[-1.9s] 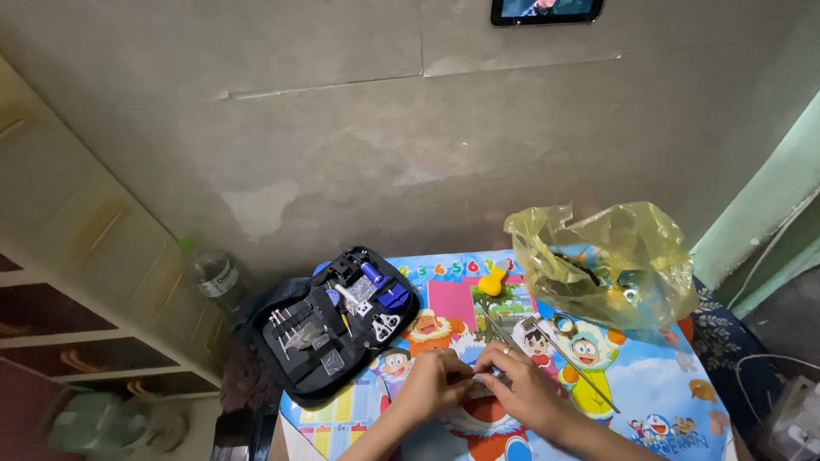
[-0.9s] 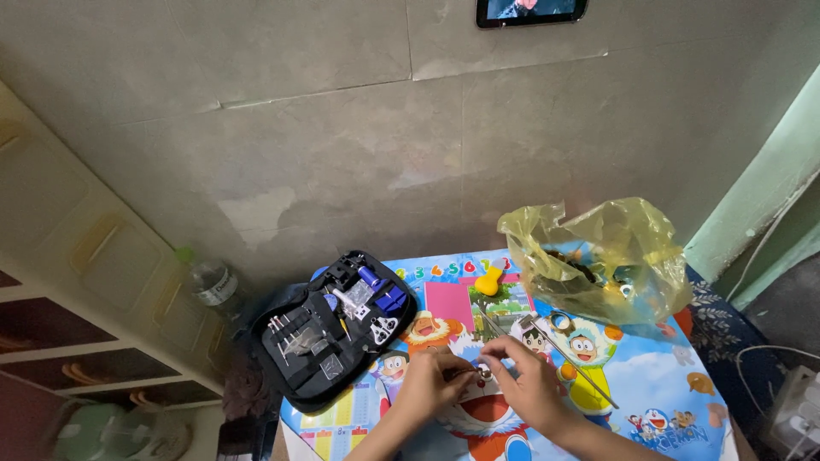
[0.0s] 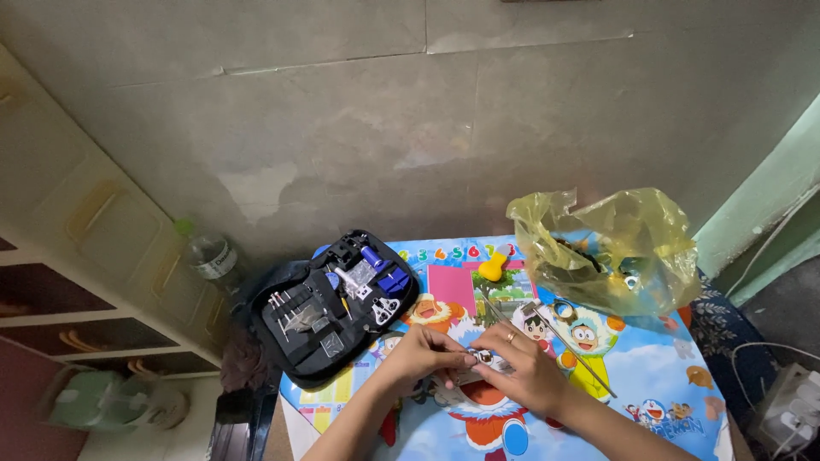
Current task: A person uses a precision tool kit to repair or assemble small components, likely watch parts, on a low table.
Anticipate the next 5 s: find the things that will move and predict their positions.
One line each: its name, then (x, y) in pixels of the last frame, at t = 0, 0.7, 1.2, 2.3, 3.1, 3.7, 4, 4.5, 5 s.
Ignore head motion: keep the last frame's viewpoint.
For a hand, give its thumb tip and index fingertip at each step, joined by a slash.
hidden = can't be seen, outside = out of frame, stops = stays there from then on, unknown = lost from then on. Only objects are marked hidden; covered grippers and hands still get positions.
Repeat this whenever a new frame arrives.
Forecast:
right hand: (474, 367)/(471, 346) (476, 363)/(473, 346) (475, 364)/(471, 347) (488, 341)/(483, 333) (500, 328)/(485, 320) (491, 347)/(473, 343) (492, 347)/(472, 347) (484, 349)/(469, 346) (478, 365)/(463, 337)

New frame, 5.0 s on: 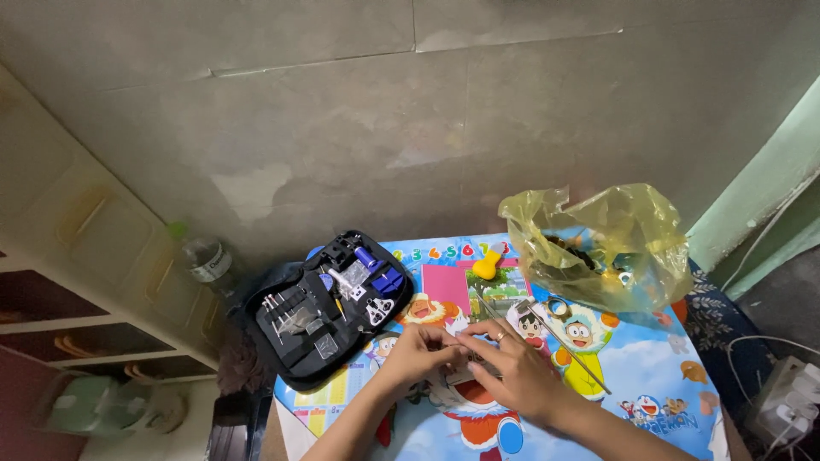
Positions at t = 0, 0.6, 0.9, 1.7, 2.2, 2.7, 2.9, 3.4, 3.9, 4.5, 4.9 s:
right hand: (472, 364)/(457, 337) (470, 359)/(464, 345) (472, 359)/(467, 340) (472, 359)/(467, 343) (475, 356)/(465, 342) (470, 361)/(466, 352) (471, 361)/(467, 353) (476, 354)/(467, 344) stops

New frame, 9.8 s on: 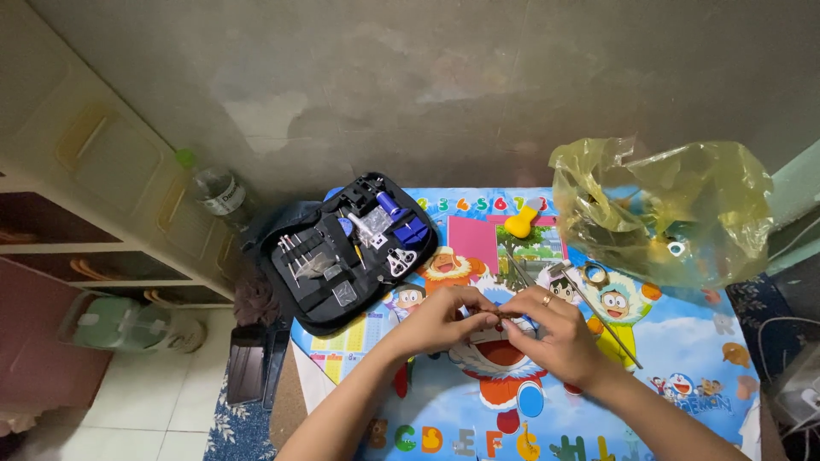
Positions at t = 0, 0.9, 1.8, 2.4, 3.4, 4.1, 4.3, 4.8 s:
right hand: (505, 322)/(501, 309) (501, 321)/(495, 305) (501, 321)/(503, 322) (496, 329)/(496, 315) (499, 328)/(489, 313) (506, 322)/(497, 298) stops

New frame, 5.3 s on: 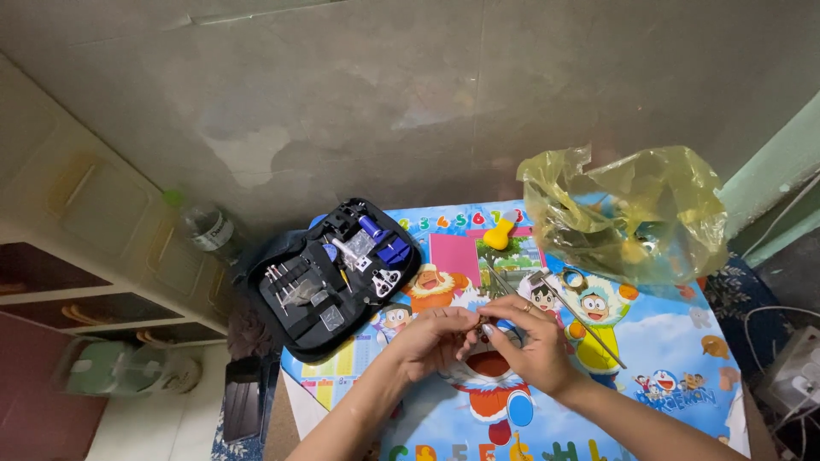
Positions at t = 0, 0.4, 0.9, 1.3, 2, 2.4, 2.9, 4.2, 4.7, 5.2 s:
small metal wristwatch: (482, 327) (480, 326) (481, 321) (481, 321) (483, 323) (482, 323) (481, 326) (488, 334) (484, 324) (461, 310)
left hand: (476, 323)/(475, 327) (477, 317)/(478, 322) (478, 315)/(481, 320) (479, 315)/(480, 324) (481, 320)/(482, 327) (481, 325)/(482, 327) (480, 322)/(481, 326) (486, 331)/(481, 335) (478, 314)/(477, 331) (464, 317)/(458, 312)
right hand: (492, 327)/(480, 310) (484, 328)/(480, 310) (487, 329)/(478, 306) (483, 331)/(479, 310) (485, 333)/(478, 312) (486, 335)/(478, 313) (485, 332)/(478, 313) (481, 340)/(486, 338) (482, 336)/(481, 316) (508, 296)/(504, 291)

